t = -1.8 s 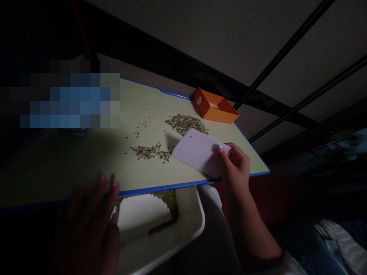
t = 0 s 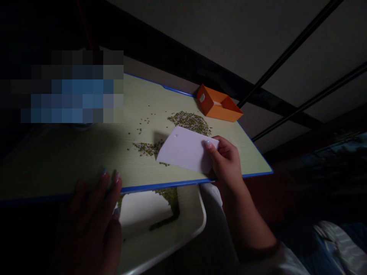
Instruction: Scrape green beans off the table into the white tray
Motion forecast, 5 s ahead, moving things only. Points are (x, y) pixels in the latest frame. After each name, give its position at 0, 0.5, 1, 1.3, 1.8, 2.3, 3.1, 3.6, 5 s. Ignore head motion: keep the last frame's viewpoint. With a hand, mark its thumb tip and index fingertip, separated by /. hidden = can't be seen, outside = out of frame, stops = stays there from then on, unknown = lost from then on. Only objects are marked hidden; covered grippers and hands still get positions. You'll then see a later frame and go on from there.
white plastic scraper: (187, 150) (180, 160) (199, 160) (219, 151) (215, 153) (208, 158) (204, 166) (210, 163) (209, 143)
right hand: (204, 142)/(206, 150) (195, 146)/(199, 154) (216, 147)/(218, 157) (235, 143)/(234, 149) (230, 145)/(230, 152) (226, 149)/(227, 156) (223, 156)/(223, 165) (230, 154)/(231, 164) (222, 136)/(224, 143)

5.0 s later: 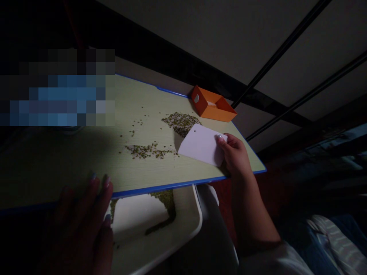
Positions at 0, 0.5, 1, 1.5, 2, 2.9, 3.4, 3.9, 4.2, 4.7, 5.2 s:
white plastic scraper: (203, 144) (201, 140) (202, 141) (200, 142) (201, 138) (200, 144) (200, 148) (202, 155) (198, 163) (210, 158) (179, 203)
right hand: (216, 137)/(218, 144) (215, 132)/(217, 140) (215, 133)/(218, 140) (213, 133)/(217, 140) (216, 131)/(218, 137) (213, 134)/(217, 141) (212, 138)/(215, 145) (214, 145)/(217, 152) (211, 151)/(215, 159) (229, 150)/(230, 160) (208, 234)/(195, 221)

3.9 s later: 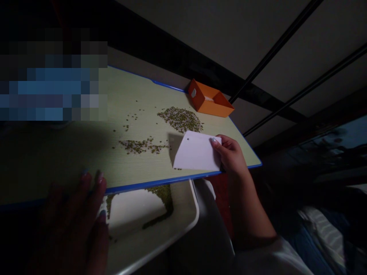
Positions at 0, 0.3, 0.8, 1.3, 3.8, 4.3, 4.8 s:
white plastic scraper: (198, 150) (194, 158) (206, 153) (174, 197) (227, 135) (202, 146) (205, 171)
right hand: (211, 140)/(213, 147) (207, 146)/(211, 154) (225, 145)/(226, 154) (203, 227)/(190, 215) (232, 142)/(228, 141) (217, 153)/(211, 152) (215, 179)/(211, 179)

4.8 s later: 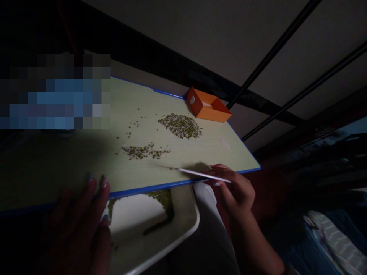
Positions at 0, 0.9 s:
white plastic scraper: (204, 175) (208, 188)
right hand: (213, 182)/(210, 183) (223, 195)/(217, 194)

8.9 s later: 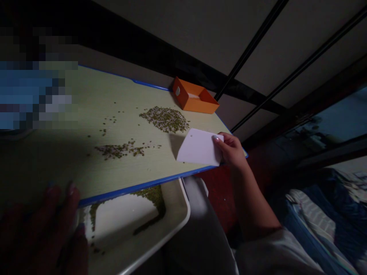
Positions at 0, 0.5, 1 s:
white plastic scraper: (200, 147) (205, 150) (202, 173)
right hand: (213, 138)/(216, 145) (220, 141)/(220, 150) (218, 162)/(216, 167)

